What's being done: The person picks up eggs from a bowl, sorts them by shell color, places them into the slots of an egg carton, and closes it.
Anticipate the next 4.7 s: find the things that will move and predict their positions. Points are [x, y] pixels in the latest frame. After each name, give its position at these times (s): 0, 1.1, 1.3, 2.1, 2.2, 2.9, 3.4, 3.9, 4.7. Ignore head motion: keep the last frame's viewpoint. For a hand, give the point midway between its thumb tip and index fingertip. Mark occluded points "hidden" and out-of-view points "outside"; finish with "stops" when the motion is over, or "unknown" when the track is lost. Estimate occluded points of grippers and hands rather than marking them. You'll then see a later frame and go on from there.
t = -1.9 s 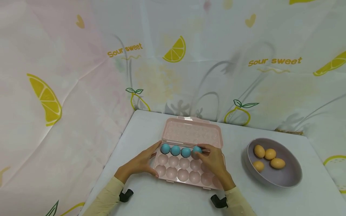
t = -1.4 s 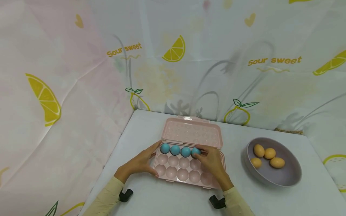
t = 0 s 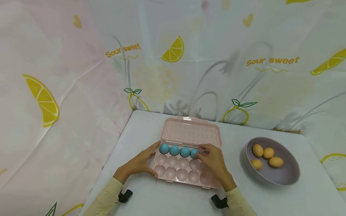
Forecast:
right hand: [194, 150] [232, 146] [241, 148] [253, 160] [253, 161] [253, 161] [252, 160] [250, 161] [252, 158]

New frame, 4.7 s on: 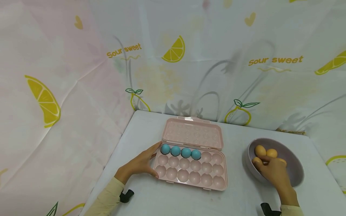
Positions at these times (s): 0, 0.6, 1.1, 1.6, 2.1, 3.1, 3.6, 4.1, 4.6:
brown egg: [257, 161] [257, 153] [243, 146] [217, 142] [198, 144] [166, 155] [162, 160] stops
right hand: [254, 160] [253, 150] [240, 144] [214, 141] [193, 143] [161, 156] [160, 160] [161, 159] [174, 151]

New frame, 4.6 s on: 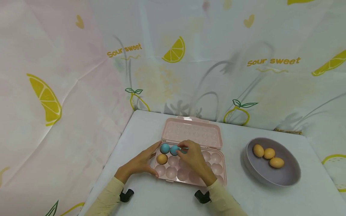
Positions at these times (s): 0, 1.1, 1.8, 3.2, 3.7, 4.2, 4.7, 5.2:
brown egg: [258, 151] hidden hidden [255, 151] [255, 152] [257, 149] [258, 142] [248, 137]
right hand: [174, 150] [237, 139] [252, 143] [255, 155] [254, 156] [256, 154] [254, 142] [244, 136]

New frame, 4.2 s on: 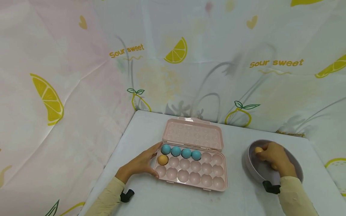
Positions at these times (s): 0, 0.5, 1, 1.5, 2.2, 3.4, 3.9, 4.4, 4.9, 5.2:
brown egg: [259, 151] [259, 144] [249, 139] [230, 139] [208, 144] [177, 155] [175, 158] [174, 159] stops
right hand: [258, 156] [256, 144] [246, 137] [227, 138] [204, 144] [173, 157] [170, 159] [169, 160] stops

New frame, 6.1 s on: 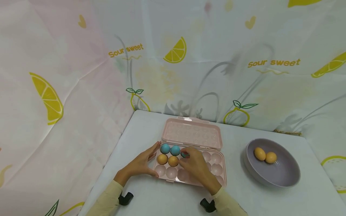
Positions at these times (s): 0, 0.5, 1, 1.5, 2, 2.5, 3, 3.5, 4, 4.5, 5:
right hand: [177, 157] [202, 152] [214, 151] [233, 148] [257, 143] [262, 147] [260, 153] [259, 158] [261, 158] [261, 152] [263, 153]

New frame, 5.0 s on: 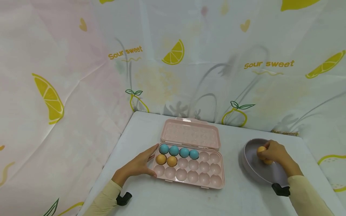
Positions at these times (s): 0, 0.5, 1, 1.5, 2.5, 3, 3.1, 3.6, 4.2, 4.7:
brown egg: [262, 151] [257, 144] [248, 142] [231, 143] [201, 151] [194, 155] [192, 156] [186, 160] [183, 161] [183, 162]
right hand: [260, 153] [253, 144] [244, 141] [228, 144] [197, 152] [189, 156] [187, 157] [181, 161] stops

